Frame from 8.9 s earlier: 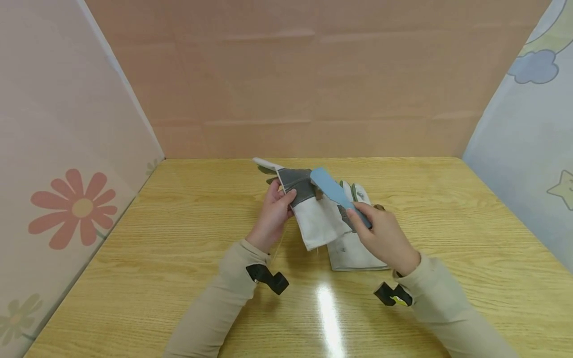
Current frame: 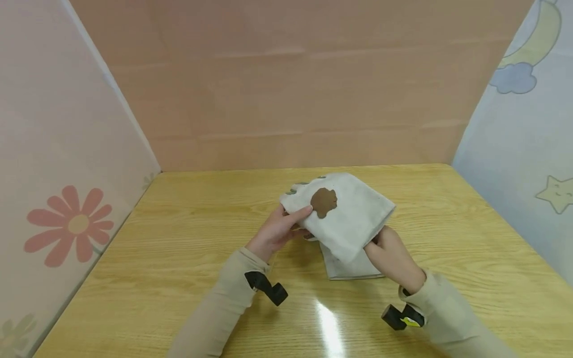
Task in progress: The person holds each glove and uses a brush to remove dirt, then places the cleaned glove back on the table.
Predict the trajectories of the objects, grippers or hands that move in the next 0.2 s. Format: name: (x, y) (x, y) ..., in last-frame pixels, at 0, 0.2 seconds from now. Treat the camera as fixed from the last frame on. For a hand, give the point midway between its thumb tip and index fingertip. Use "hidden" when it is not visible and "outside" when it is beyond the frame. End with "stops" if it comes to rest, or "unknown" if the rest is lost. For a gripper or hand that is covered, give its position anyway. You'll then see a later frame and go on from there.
white and grey work glove: (336, 213) (324, 212)
left hand: (313, 205) (296, 197)

